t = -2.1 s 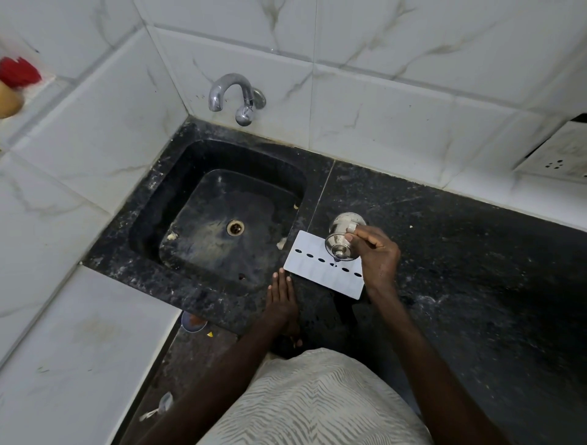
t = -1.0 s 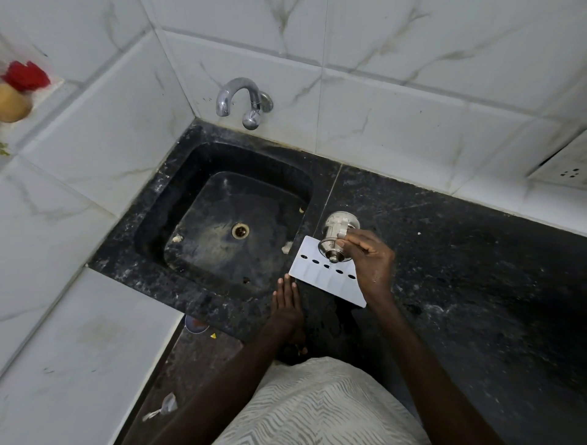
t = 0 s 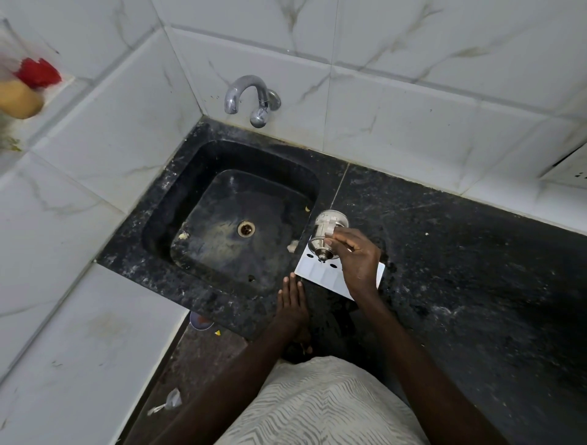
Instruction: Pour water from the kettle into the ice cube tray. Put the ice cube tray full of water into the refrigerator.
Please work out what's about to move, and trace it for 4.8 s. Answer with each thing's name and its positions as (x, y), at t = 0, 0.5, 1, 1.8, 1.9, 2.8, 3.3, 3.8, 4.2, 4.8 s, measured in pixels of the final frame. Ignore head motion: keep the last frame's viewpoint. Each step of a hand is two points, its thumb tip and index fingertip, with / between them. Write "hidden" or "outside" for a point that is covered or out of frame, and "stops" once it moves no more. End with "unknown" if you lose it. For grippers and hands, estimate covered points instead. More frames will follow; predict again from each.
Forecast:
small steel kettle: (327, 234) (325, 234) (312, 228) (316, 226) (324, 227) (360, 224) stops
white ice cube tray: (336, 270) (336, 270) (336, 270) (336, 270) (336, 270) (336, 270) (342, 272) (331, 292) (286, 308) (142, 422)
left hand: (310, 328)/(295, 283) (310, 328)/(294, 282) (312, 330)/(295, 282) (310, 306)/(294, 281) (310, 309)/(296, 281) (315, 323)/(297, 281) (298, 266)/(300, 260) (289, 284)/(291, 280) (243, 319)/(243, 314) outside
right hand: (328, 243)/(331, 235) (331, 233)/(333, 228) (315, 235)/(317, 228) (324, 227)/(326, 220) (333, 222)/(336, 218) (371, 209)/(372, 210) (383, 286)/(382, 285) (371, 309)/(373, 295) (330, 310)/(331, 293) (190, 393)/(185, 375)

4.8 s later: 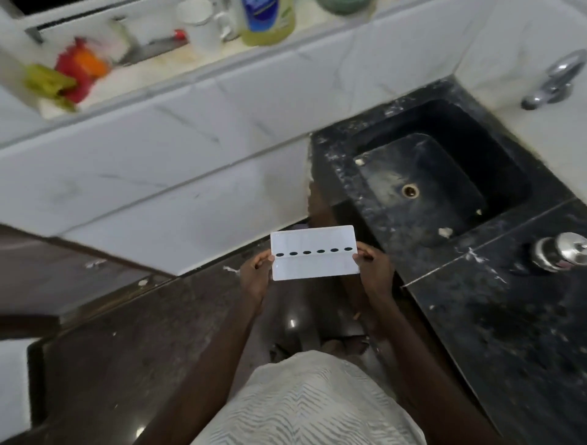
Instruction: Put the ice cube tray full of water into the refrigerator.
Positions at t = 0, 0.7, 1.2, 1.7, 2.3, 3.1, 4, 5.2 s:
white ice cube tray: (315, 252) (122, 336) (9, 421) outside outside outside hidden hidden
left hand: (272, 259)/(272, 255) (99, 377)/(103, 370) outside outside outside outside unknown
right hand: (356, 260)/(356, 247) (165, 299)/(160, 291) (46, 357)/(40, 353) outside outside outside unknown

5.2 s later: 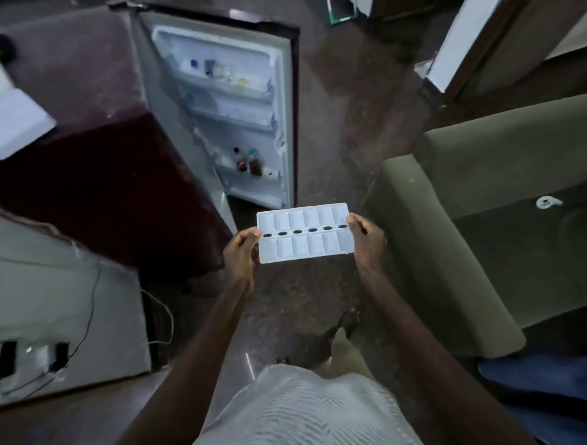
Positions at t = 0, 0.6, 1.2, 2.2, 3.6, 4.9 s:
white ice cube tray: (305, 232) (382, 118) (406, 35) (430, 8) (399, 19) (422, 6)
left hand: (261, 235)/(261, 233) (346, 117)/(347, 119) (378, 24)/(380, 24) outside (380, 5)/(380, 8) outside
right hand: (350, 220)/(347, 217) (421, 107)/(416, 109) (441, 38)/(439, 41) (461, 12)/(462, 17) (424, 25)/(425, 29) unknown

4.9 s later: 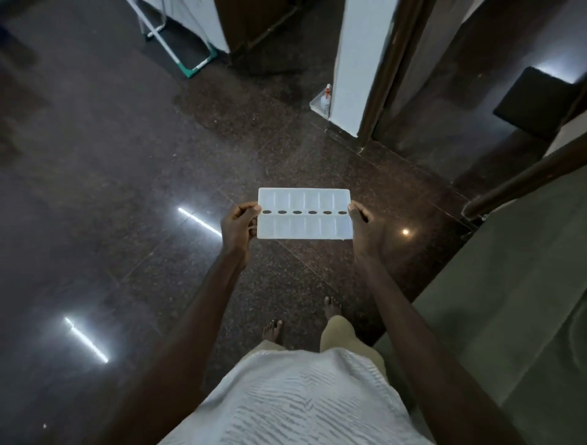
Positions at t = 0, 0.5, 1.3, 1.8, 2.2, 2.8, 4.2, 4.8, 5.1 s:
white ice cube tray: (305, 213) (268, 232) (121, 437) outside outside outside outside outside outside
left hand: (259, 210)/(261, 209) (226, 257)/(226, 256) outside outside outside outside outside outside outside

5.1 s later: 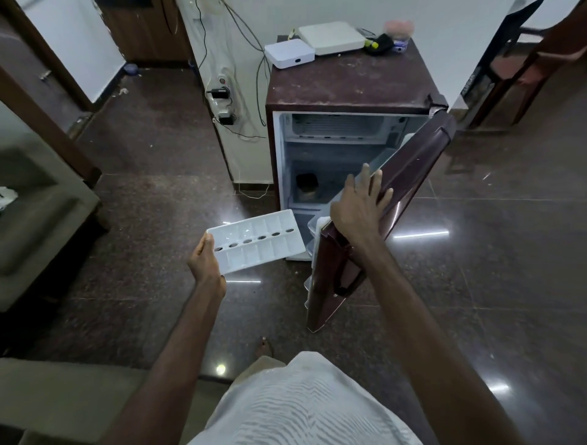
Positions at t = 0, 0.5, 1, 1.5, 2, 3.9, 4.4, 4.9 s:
white ice cube tray: (256, 240) (286, 243) (319, 241) (330, 238) (337, 236) (338, 129) stops
maroon refrigerator door: (371, 216) (404, 232) (419, 242) (432, 245) (444, 234) stops
left hand: (211, 236)/(213, 234) (245, 235)/(245, 233) (279, 227)/(277, 225) (289, 221)/(287, 218) (296, 221)/(292, 219) (308, 140)/(308, 133) unknown
right hand: (341, 203)/(353, 177) (391, 234)/(419, 204) (396, 245)/(423, 220) (400, 243)/(434, 224) (391, 229)/(385, 238) (373, 135)/(362, 136) unknown

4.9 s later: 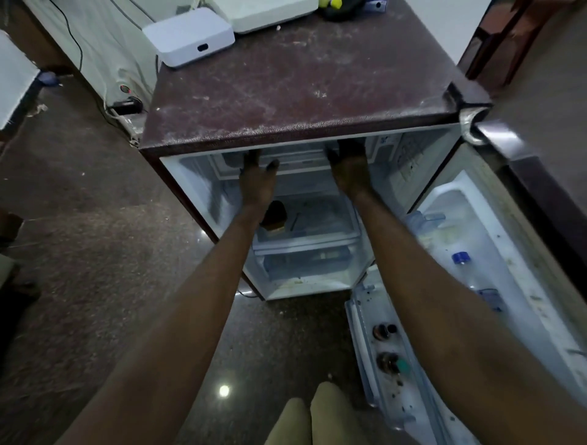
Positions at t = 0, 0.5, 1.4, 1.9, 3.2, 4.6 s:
maroon refrigerator door: (477, 275) (477, 275) (452, 287) (401, 290) (342, 231) (340, 221)
left hand: (276, 161)/(261, 149) (340, 227)/(327, 193) outside outside (209, 212)/(140, 179) (165, 213)/(124, 159)
right hand: (326, 149)/(337, 140) (360, 220)/(356, 208) outside/(569, 301) (531, 352)/(482, 321) (239, 198)/(264, 143) (219, 164)/(256, 121)

